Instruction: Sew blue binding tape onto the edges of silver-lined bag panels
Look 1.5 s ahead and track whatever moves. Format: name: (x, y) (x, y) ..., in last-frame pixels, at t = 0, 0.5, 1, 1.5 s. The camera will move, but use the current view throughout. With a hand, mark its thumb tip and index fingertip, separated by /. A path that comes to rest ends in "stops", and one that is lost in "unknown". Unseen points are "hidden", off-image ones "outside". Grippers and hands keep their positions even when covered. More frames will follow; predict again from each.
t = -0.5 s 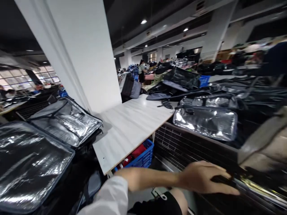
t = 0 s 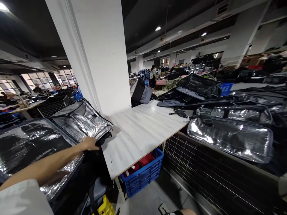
silver-lined black bag: (56, 143) (94, 127) (151, 140) (175, 139)
left hand: (99, 146)/(95, 142) (134, 121)/(129, 115) (157, 138)/(155, 139) (175, 134)/(168, 134)

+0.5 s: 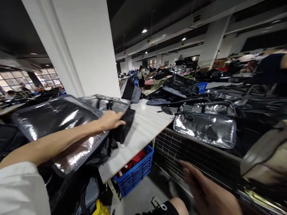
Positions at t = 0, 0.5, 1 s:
silver-lined black bag: (81, 131) (140, 140) (161, 138)
left hand: (124, 122)/(119, 116) (147, 137)/(145, 137) (162, 132)/(156, 132)
right hand: (184, 177)/(180, 164) (165, 151)/(160, 148) (169, 150)/(164, 151)

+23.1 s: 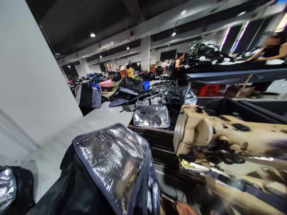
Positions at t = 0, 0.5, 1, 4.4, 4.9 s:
silver-lined black bag: hidden (112, 49) (135, 84) hidden hidden
silver-lined black bag: (13, 188) hidden hidden (33, 199) (79, 152)

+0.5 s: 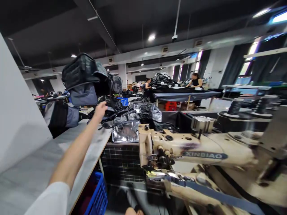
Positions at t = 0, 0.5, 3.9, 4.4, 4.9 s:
silver-lined black bag: (87, 81) (109, 107) hidden hidden hidden
silver-lined black bag: hidden hidden outside (41, 188) (93, 167)
left hand: (107, 107)/(107, 103) (141, 173)/(140, 166) unknown

